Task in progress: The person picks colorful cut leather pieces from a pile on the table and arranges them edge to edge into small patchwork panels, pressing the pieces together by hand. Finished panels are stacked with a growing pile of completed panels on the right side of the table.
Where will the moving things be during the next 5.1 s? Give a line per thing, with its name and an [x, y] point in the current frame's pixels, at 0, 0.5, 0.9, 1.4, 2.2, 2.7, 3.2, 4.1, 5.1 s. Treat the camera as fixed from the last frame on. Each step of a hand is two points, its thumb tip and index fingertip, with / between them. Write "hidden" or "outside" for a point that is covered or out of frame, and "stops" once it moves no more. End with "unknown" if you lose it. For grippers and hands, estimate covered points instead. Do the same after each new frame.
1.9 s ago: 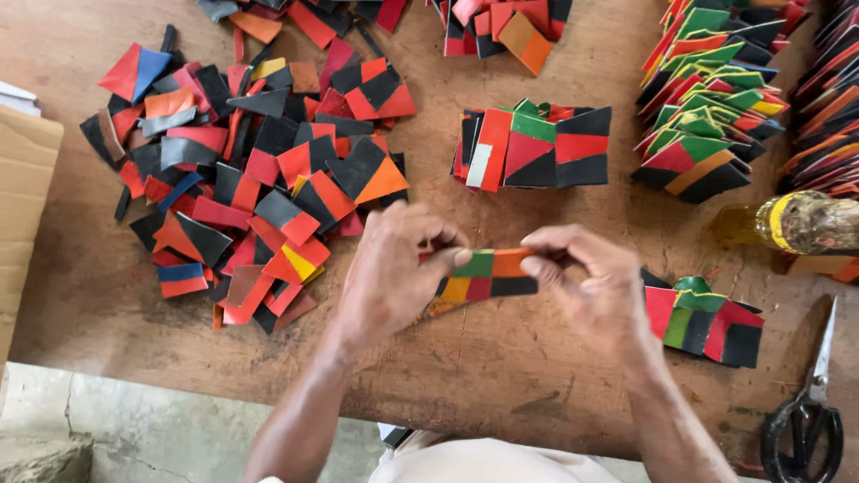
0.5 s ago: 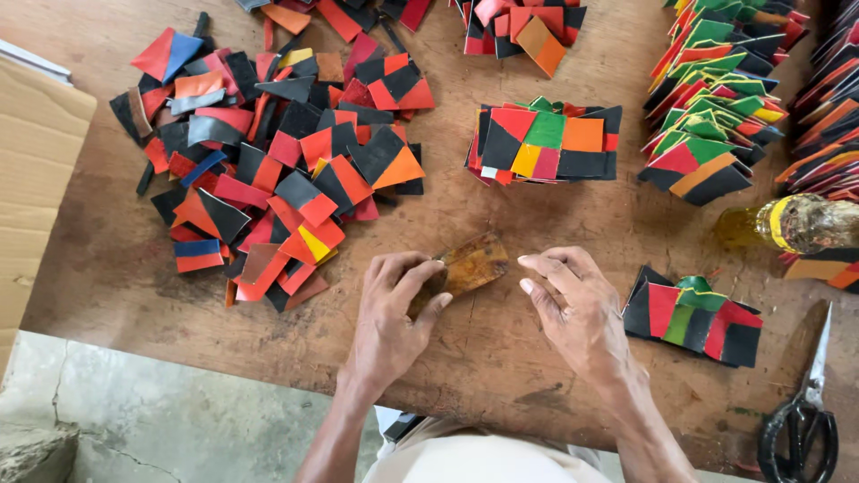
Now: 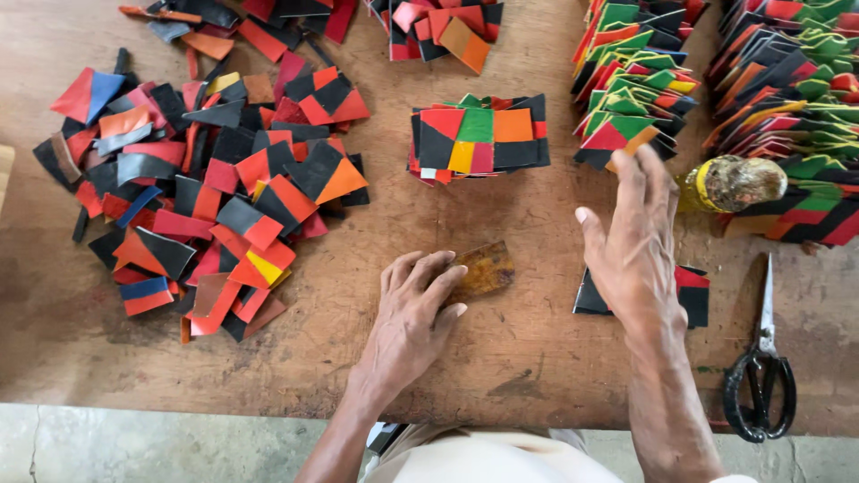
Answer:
stained brown template strip: [467, 276] [465, 279] [420, 297] hidden hidden hidden hidden [366, 326] [366, 326]
patchwork panel with red triangle and tan stripe: [617, 141] [615, 164] [508, 269] [414, 296] [417, 298] [422, 293] [425, 289] [397, 302] [391, 302]
left hand: [458, 311]/[460, 267] [443, 322]/[447, 256] [397, 339]/[386, 270] [431, 343]/[409, 289] [441, 328]/[428, 284] [437, 321]/[431, 280] [441, 313]/[436, 275] [371, 360]/[338, 291] [377, 349]/[359, 301]
right hand: [582, 213]/[619, 150] [624, 189]/[645, 150] [524, 261]/[524, 236] [475, 265]/[467, 235] [484, 277]/[470, 251] [482, 275]/[470, 246] [485, 271]/[472, 245] [403, 321]/[384, 286] [397, 312]/[379, 285]

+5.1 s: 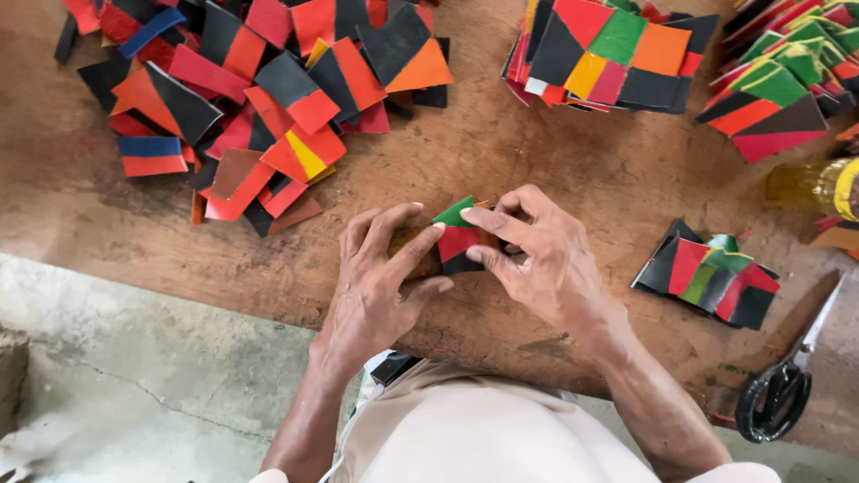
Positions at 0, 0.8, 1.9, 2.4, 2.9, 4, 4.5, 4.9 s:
black and orange-red leather piece: [298, 93] [298, 93] [410, 251] [411, 251] [404, 253] [406, 253] stops
left hand: [443, 287]/[439, 228] [352, 210]/[322, 164] [402, 292]/[399, 235] [413, 288]/[408, 234] [373, 305]/[342, 216] [404, 302]/[396, 229] [357, 278]/[342, 226] [404, 246]/[385, 212]
right hand: [478, 251]/[467, 215] [450, 262]/[433, 216] [446, 267]/[432, 225] [448, 266]/[433, 225] [448, 271]/[433, 227] [449, 269]/[432, 226] [452, 268]/[439, 223] [494, 250]/[509, 190]

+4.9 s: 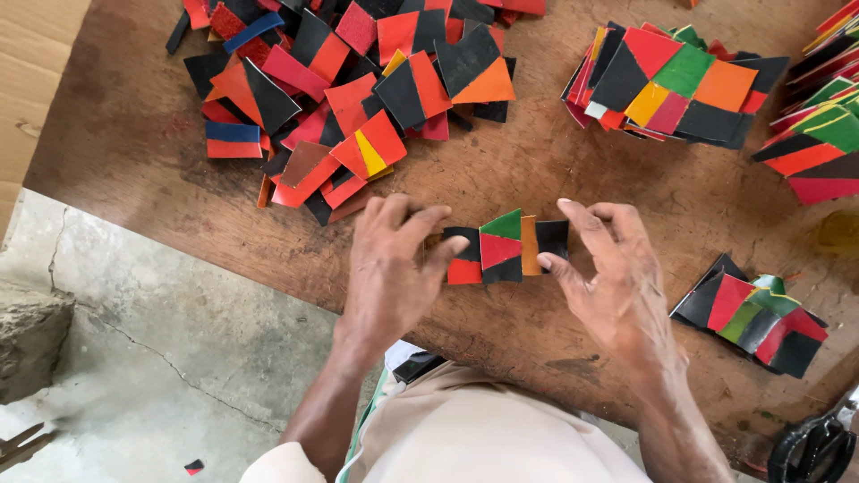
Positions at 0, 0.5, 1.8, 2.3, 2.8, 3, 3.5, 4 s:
stained brown template strip: [450, 253] [450, 253] [450, 253] [450, 253] [450, 253] [450, 253] [498, 250] [485, 246]
patchwork panel with red triangle and tan stripe: [518, 247] [518, 247] [707, 89] stops
black and orange-red leather piece: [462, 256] [471, 259] [645, 82] [636, 79] stops
patchwork panel with brown and crimson triangles: [812, 156] [812, 156] [812, 156] [812, 156] [776, 154] [767, 153] [751, 185] [583, 245]
left hand: [459, 245]/[445, 211] [488, 254]/[486, 229] [755, 27]/outside [800, 133]/outside [857, 238]/outside [827, 264]/outside [637, 278]/[667, 247] [483, 300]/[500, 217]
right hand: [543, 258]/[565, 203] [554, 261]/[567, 232] outside outside outside outside outside [648, 265]/[661, 216]

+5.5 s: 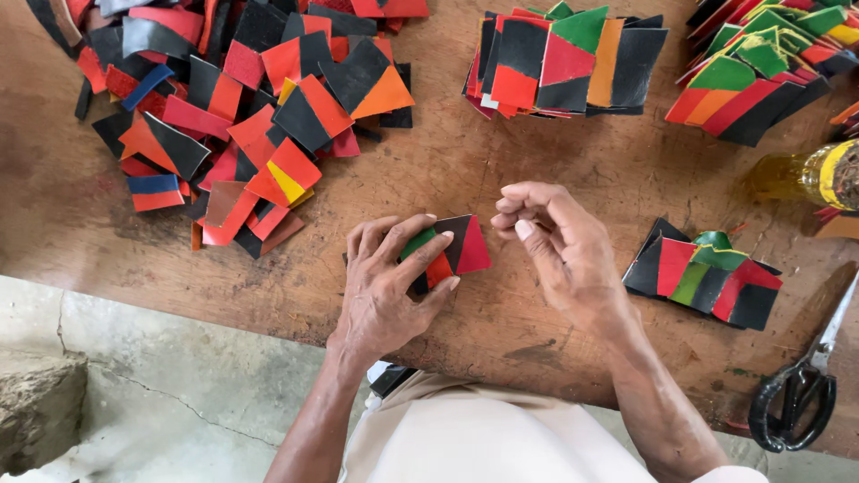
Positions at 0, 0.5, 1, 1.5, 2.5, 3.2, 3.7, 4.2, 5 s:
patchwork panel with brown and crimson triangles: [444, 251] [411, 262] [393, 262] [371, 268] [377, 268] stops
red leather piece with yellow stripe: hidden hidden hidden hidden [283, 194] [363, 271] [379, 269] [376, 266] [297, 171]
left hand: [450, 286]/[444, 238] [388, 314]/[359, 230] [378, 308]/[358, 257] [361, 311]/[342, 260] [214, 217]/[185, 211] [337, 318]/[316, 265] [363, 307]/[317, 233] [355, 311]/[327, 242] [206, 80]/[172, 36]
right hand: [520, 221]/[509, 193] [433, 277]/[411, 244] [410, 292]/[381, 250] [385, 290]/[359, 249] [381, 291]/[369, 248] [392, 289]/[354, 259] [398, 286]/[357, 255] [401, 288]/[361, 255] [388, 286]/[360, 253]

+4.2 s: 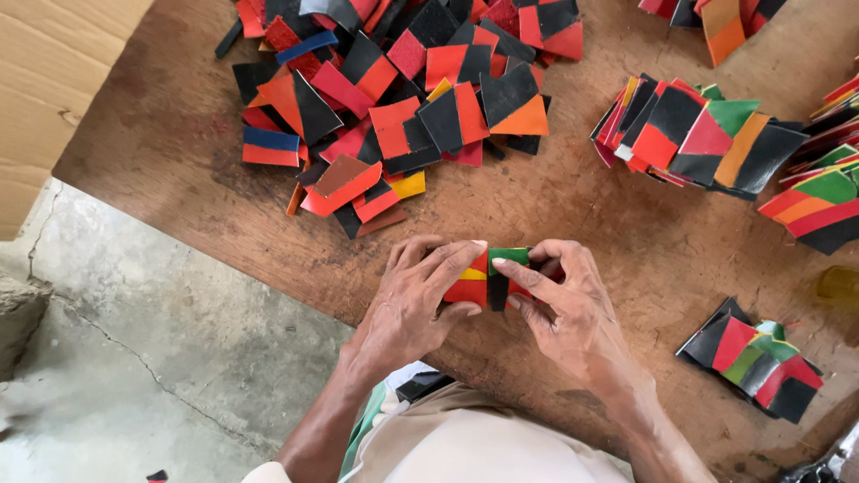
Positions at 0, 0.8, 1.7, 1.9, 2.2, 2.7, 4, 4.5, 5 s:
patchwork panel with brown and crimson triangles: [517, 276] [519, 277] [517, 278] [517, 278] [518, 277] [519, 277] [528, 279] [530, 279] [545, 280]
red leather piece with yellow stripe: [467, 275] [426, 166] stops
crimson and black leather piece: [420, 40] [413, 52] [471, 283] [471, 280] [481, 284] [485, 278] [482, 284] [487, 286] [508, 289]
left hand: [477, 315]/[480, 243] [413, 63]/[406, 16] [470, 275]/[492, 243] [484, 320]/[481, 241] [478, 323]/[485, 254] [481, 317]/[484, 245] [427, 265]/[422, 238] [502, 266]/[497, 243] [541, 265]/[535, 259]
right hand: [519, 304]/[500, 264] [510, 299]/[499, 261] [527, 304]/[504, 267] [525, 305]/[504, 267] [524, 303]/[504, 266] [527, 302]/[507, 264] [567, 290]/[564, 250] [556, 294]/[573, 245] [615, 283]/[610, 260]

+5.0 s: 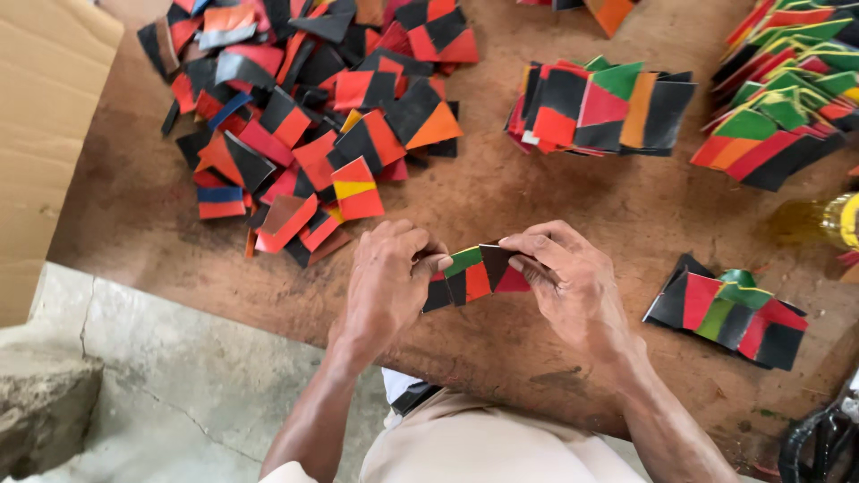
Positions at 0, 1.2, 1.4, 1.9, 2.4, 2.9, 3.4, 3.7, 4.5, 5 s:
stained brown template strip: [420, 297] [420, 297] [420, 297] [437, 283] [454, 270] [454, 270] hidden hidden hidden hidden
patchwork panel with brown and crimson triangles: [486, 272] [632, 110] stops
crimson and black leather piece: [436, 287] [563, 103] stops
green-topped panel with red, orange and crimson stripes: [749, 148] [749, 148] [749, 148] [726, 172] [702, 204] [572, 267] [474, 272] [472, 268] [475, 262] [477, 263]
left hand: [447, 260]/[442, 255] [671, 49]/[691, 2] [721, 203]/[822, 121] [547, 276]/[558, 217] [457, 309]/[442, 225] [427, 310]/[401, 232] [463, 322]/[452, 260] [465, 304]/[470, 267] [479, 291]/[491, 256] [477, 291]/[491, 254]
right hand: [518, 263]/[506, 243] outside [802, 162]/[848, 89] [753, 189]/[814, 126] [683, 238]/[742, 177] [569, 257]/[555, 226] [528, 249]/[517, 219] [543, 249]/[532, 220] [543, 256]/[532, 228] [539, 257]/[527, 226]

